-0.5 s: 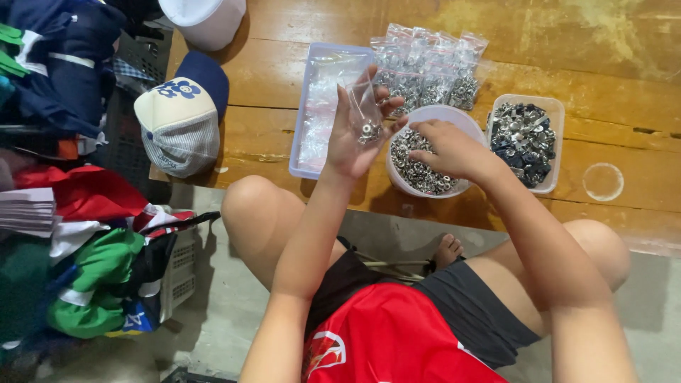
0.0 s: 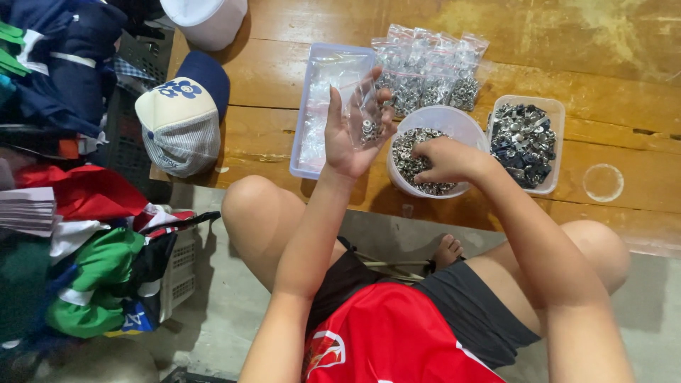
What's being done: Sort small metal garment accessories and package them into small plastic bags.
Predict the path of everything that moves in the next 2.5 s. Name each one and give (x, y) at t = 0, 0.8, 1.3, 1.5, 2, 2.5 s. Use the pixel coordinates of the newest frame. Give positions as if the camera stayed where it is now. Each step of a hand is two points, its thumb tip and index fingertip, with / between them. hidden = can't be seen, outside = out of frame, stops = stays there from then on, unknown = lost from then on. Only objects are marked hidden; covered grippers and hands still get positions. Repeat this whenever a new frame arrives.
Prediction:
small clear zip bag with metal pieces: (366, 115) (415, 124) (427, 148) (431, 141) (426, 134) (427, 136)
left hand: (334, 87)/(379, 71) (431, 132)/(435, 96) (453, 167)/(452, 132) (448, 154)/(445, 124) (440, 143)/(436, 117) (442, 146)/(437, 121)
right hand: (415, 181)/(413, 160) (437, 135)/(426, 132) (458, 119)/(449, 113) (458, 121)/(441, 118) (465, 123)/(456, 106) (456, 121)/(444, 113)

